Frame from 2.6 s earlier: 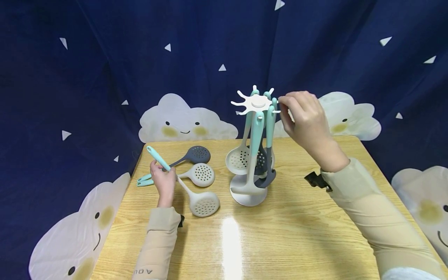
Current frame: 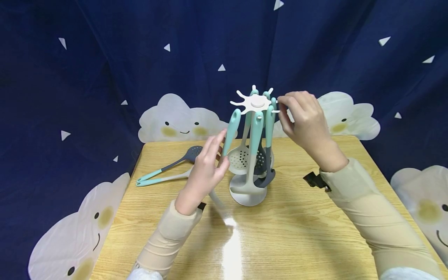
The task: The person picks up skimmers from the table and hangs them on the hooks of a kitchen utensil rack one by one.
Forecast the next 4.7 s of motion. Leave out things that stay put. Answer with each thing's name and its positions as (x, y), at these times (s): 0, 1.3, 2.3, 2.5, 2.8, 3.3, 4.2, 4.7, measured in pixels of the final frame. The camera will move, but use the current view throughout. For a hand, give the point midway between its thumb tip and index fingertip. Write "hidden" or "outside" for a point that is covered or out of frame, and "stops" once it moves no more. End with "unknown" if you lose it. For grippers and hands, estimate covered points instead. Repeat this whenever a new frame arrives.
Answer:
white skimmer with mint handle: (223, 161) (230, 158) (238, 155) (238, 155) (238, 156) (239, 155) (238, 159) (238, 159)
left hand: (228, 143) (236, 141) (241, 140) (242, 140) (242, 140) (238, 141) (180, 148) (164, 164)

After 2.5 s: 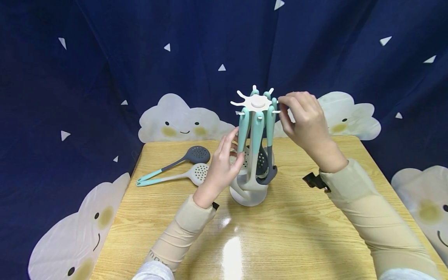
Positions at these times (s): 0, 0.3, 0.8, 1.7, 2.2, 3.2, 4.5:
left hand: (242, 141) (242, 140) (238, 142) (180, 148) (164, 164) (161, 180) (162, 173)

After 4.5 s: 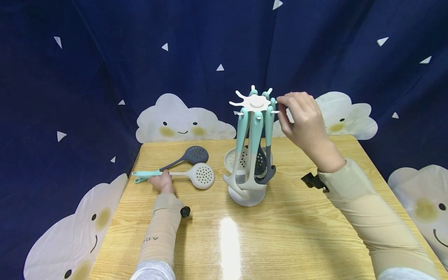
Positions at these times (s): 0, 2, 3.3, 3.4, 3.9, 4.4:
white skimmer with mint handle: (182, 173) (209, 153) (224, 152) stops
left hand: (160, 173) (213, 135) (229, 138) stops

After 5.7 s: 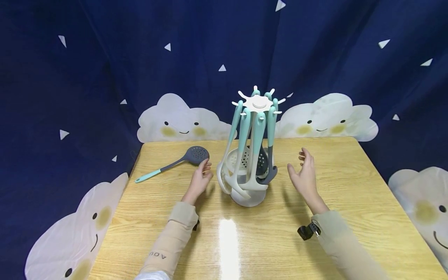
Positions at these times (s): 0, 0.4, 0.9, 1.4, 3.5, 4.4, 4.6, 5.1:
white skimmer with mint handle: (239, 159) (239, 159) (239, 159) (239, 159) (251, 164) (258, 163) stops
white skimmer with mint handle: (227, 150) (227, 150) (227, 150) (227, 151) (234, 160) (241, 163) stops
left hand: (213, 165) (223, 174) (231, 179) (231, 182) (240, 188) (238, 196) stops
right hand: (297, 156) (274, 182) (256, 194) (256, 196) (258, 195) stops

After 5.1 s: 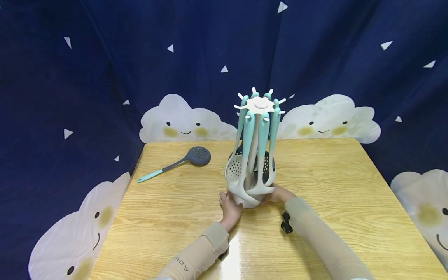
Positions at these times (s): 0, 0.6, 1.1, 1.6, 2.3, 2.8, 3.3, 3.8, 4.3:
left hand: (239, 198) (237, 199) (220, 184) (200, 165) (175, 163) (172, 168) (169, 168) unknown
right hand: (261, 194) (261, 192) (288, 171) (309, 131) (308, 101) (293, 98) (287, 101) stops

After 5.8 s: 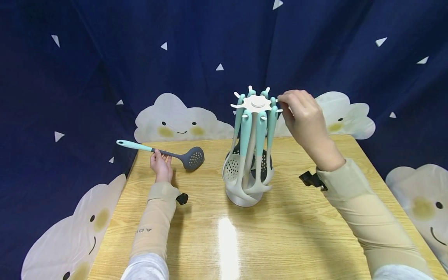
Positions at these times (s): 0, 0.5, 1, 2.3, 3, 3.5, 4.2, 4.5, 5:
dark gray skimmer with mint handle: (170, 154) (174, 148) (184, 146) (209, 146) (215, 150) (219, 152) (225, 154) (226, 155) (229, 154)
left hand: (160, 150) (171, 139) (186, 136) (213, 140) (221, 146) (225, 148) (230, 150) (231, 150) (234, 149)

